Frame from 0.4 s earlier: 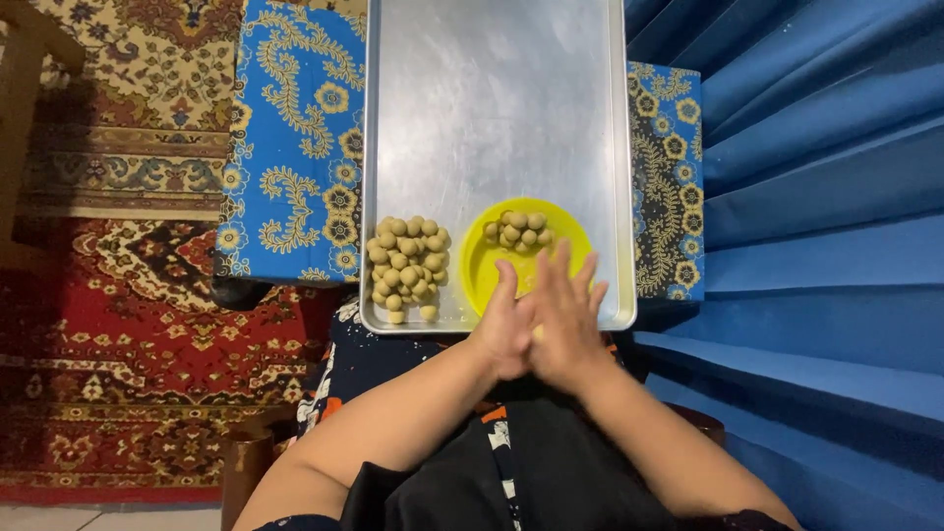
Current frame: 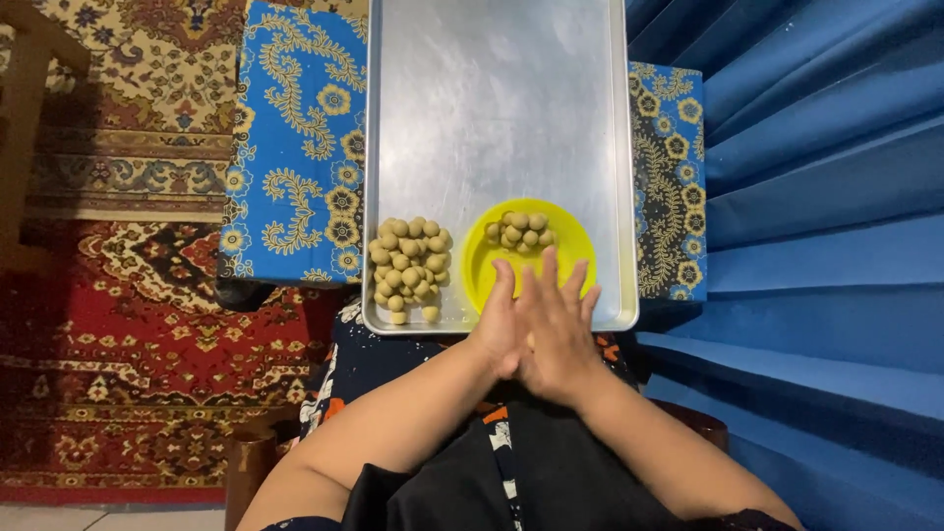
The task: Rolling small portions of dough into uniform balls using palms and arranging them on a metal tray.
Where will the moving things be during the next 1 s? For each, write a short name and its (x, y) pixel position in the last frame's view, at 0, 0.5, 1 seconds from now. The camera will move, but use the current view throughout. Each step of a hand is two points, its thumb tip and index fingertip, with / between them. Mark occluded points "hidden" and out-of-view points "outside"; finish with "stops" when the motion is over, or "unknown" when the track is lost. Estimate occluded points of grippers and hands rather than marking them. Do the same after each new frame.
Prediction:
small tan dough ball: (529, 341) (537, 337) (548, 326)
right hand: (501, 365)/(530, 267) (513, 338)/(536, 265) (518, 327)/(552, 254)

